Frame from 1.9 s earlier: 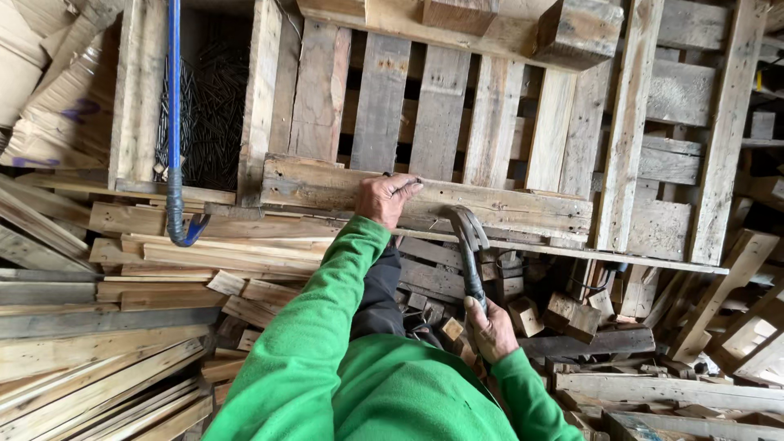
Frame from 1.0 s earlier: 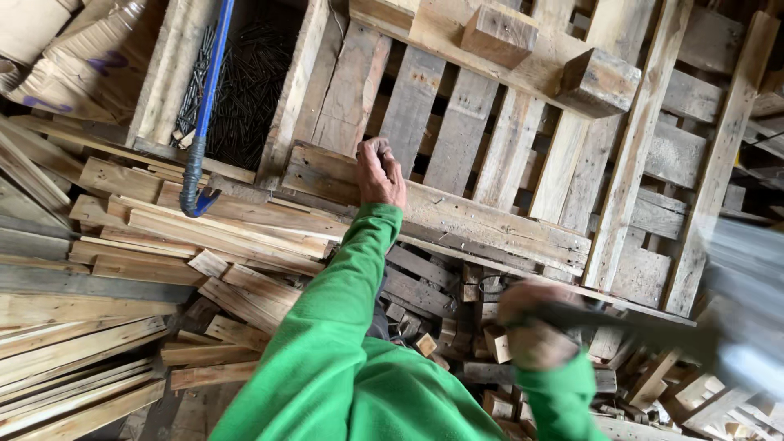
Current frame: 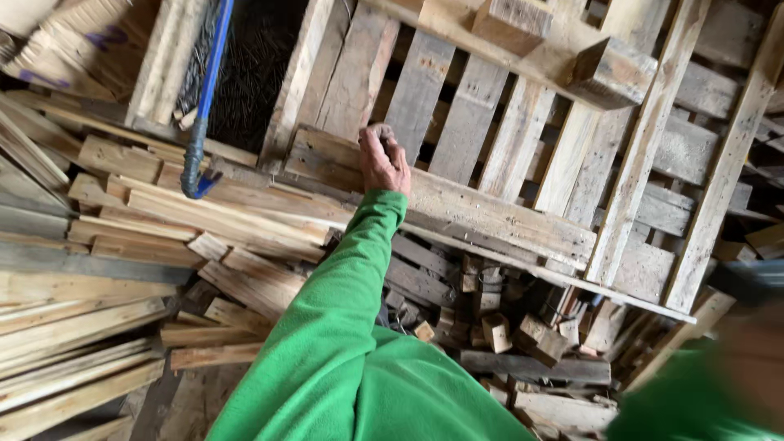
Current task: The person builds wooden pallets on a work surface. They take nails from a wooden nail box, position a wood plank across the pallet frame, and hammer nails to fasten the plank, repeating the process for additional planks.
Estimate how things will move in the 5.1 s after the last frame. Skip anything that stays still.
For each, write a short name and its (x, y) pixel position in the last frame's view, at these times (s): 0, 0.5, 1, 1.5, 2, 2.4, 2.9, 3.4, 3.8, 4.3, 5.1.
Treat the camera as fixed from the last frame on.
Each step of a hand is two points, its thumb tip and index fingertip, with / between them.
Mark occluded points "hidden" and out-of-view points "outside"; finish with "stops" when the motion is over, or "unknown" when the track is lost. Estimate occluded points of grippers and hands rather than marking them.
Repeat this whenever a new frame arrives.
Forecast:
claw hammer with black wrapped handle: (753, 282) (533, 263) (457, 257) (480, 169) (459, 163) stops
pale plank with yellow patches: hidden hidden outside outside outside (517, 12) (512, 28) (504, 23) (489, 40) outside outside
handful of dark nails: (383, 136) (381, 134) (399, 150) (415, 164) hidden hidden hidden hidden hidden hidden hidden
left hand: (388, 139)/(388, 128) (388, 139)/(389, 128) (383, 153)/(386, 147) (411, 144)/(420, 151) (435, 105)/(438, 111) outside outside outside outside outside (446, 115)/(444, 120)
right hand: (702, 351)/(650, 324) (773, 365)/(712, 328) (462, 296)/(458, 305) (483, 219)/(494, 225) (558, 131)/(558, 129) (631, 56)/(629, 60) (617, 71)/(621, 82) (617, 73)/(617, 71) (615, 73)/(609, 76) (657, 40)/(664, 30) (450, 160)/(447, 132)

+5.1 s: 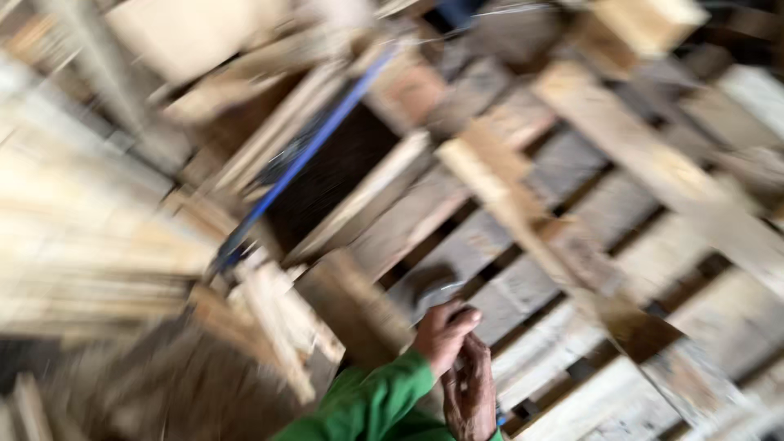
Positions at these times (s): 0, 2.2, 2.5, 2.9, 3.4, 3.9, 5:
orange-toned plank with knots: hidden (268, 285) (270, 357) (336, 390) (558, 268) (562, 263) (546, 285)
left hand: (477, 311)/(476, 311) (286, 292)/(265, 294) (293, 353)/(271, 353) (320, 367)/(298, 319) (632, 347)/(710, 351) (491, 166)/(453, 126) (449, 151)/(436, 142)

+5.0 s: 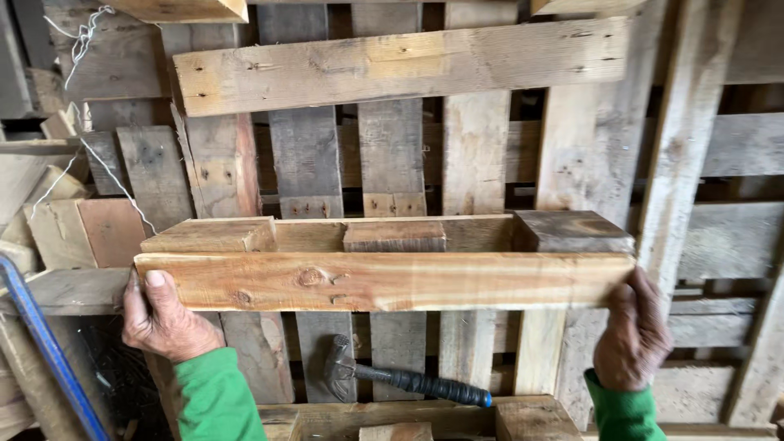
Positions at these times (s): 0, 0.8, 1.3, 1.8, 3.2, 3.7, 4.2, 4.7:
orange-toned plank with knots: (385, 281) (393, 269) (387, 288) (374, 276) (391, 280) (398, 277) (386, 297) (386, 297)
left hand: (153, 270)/(148, 257) (166, 256)/(150, 247) (333, 276)/(316, 206) (322, 288)/(322, 211) (383, 276)/(380, 229) (388, 279)/(384, 229) (344, 213)/(305, 159) (379, 364)/(385, 363)
right hand: (628, 291)/(632, 270) (630, 256)/(632, 228) (643, 230)/(639, 193) (655, 203)/(626, 176) (631, 263)/(639, 232) (640, 268)/(642, 239) (650, 266)/(645, 238) (427, 411)/(425, 394)

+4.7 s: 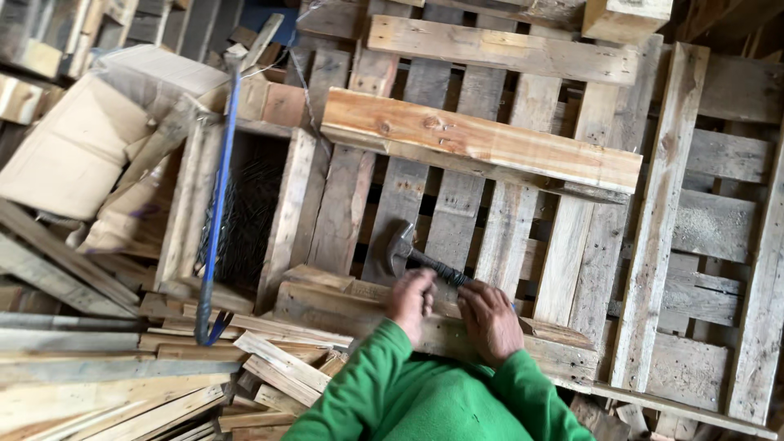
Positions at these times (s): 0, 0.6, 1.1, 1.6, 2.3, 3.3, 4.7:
orange-toned plank with knots: (480, 140) (480, 140) (486, 118) (467, 125) (466, 136) (471, 157) (457, 158)
left hand: (425, 272)/(429, 274) (454, 274)/(450, 262) (452, 268)/(446, 265) (452, 275)/(445, 271) (317, 97)/(304, 100) (323, 129)/(311, 124) (308, 137)/(303, 138)
right hand: (461, 306)/(461, 292) (487, 199)/(491, 167) (517, 117)/(507, 103) (535, 116)/(535, 90) (628, 161)/(636, 154) (632, 197)/(629, 193) (635, 201)/(633, 198)

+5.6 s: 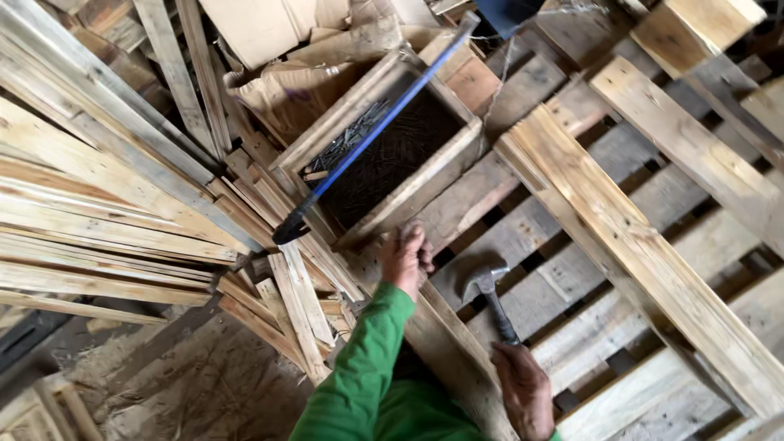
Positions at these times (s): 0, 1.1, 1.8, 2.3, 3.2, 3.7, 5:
handful of dark nails: hidden (404, 235) (378, 141) (361, 160) (366, 215) (450, 259) outside
left hand: (416, 228)/(419, 223) (409, 226)/(404, 212) (377, 206)/(379, 195) (333, 128)/(369, 127) (338, 182)/(353, 176) (427, 224)/(449, 245) outside
right hand: (501, 354)/(499, 345) (381, 156)/(385, 145) (369, 146)/(381, 143) (353, 153)/(356, 147) (384, 158)/(381, 152) (463, 280)/(462, 272) outside

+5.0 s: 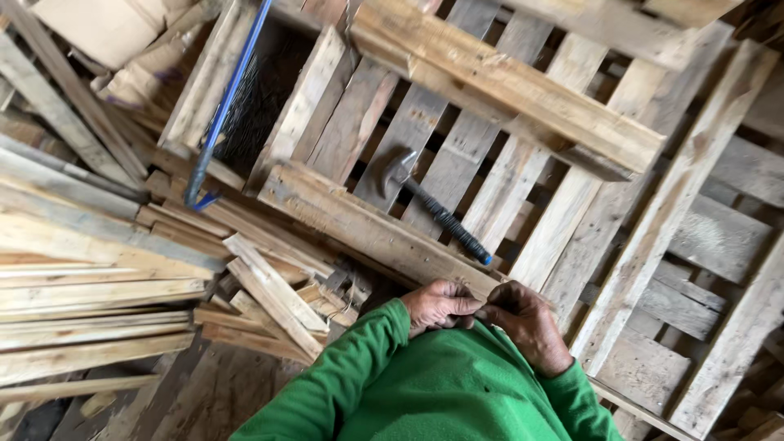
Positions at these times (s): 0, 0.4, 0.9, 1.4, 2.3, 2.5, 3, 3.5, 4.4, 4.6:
claw hammer with black wrapped handle: (432, 206) (432, 206) (426, 202) (440, 194) (609, 294) (599, 299) (582, 278) (669, 249) (658, 227) outside
handful of dark nails: (466, 316) (471, 285) (479, 245) (465, 245) (604, 158) (635, 146) (611, 165) (632, 153) (628, 103) (624, 102)
left hand: (476, 302)/(475, 309) (481, 325)/(478, 328) (497, 243)/(494, 233) (483, 239)/(481, 233) (618, 168)/(613, 160) (650, 153)/(643, 148) (628, 170)/(627, 166) (642, 155)/(658, 142) (642, 97)/(649, 89) (645, 94)/(646, 88)
right hand: (486, 312)/(487, 303) (501, 292)/(497, 282) (444, 230)/(435, 216) (443, 221)/(458, 203) (574, 317)/(564, 322) (569, 322)/(565, 325) (567, 298)/(559, 302) (657, 277)/(627, 286) (678, 249)/(649, 267) outside/(773, 312)

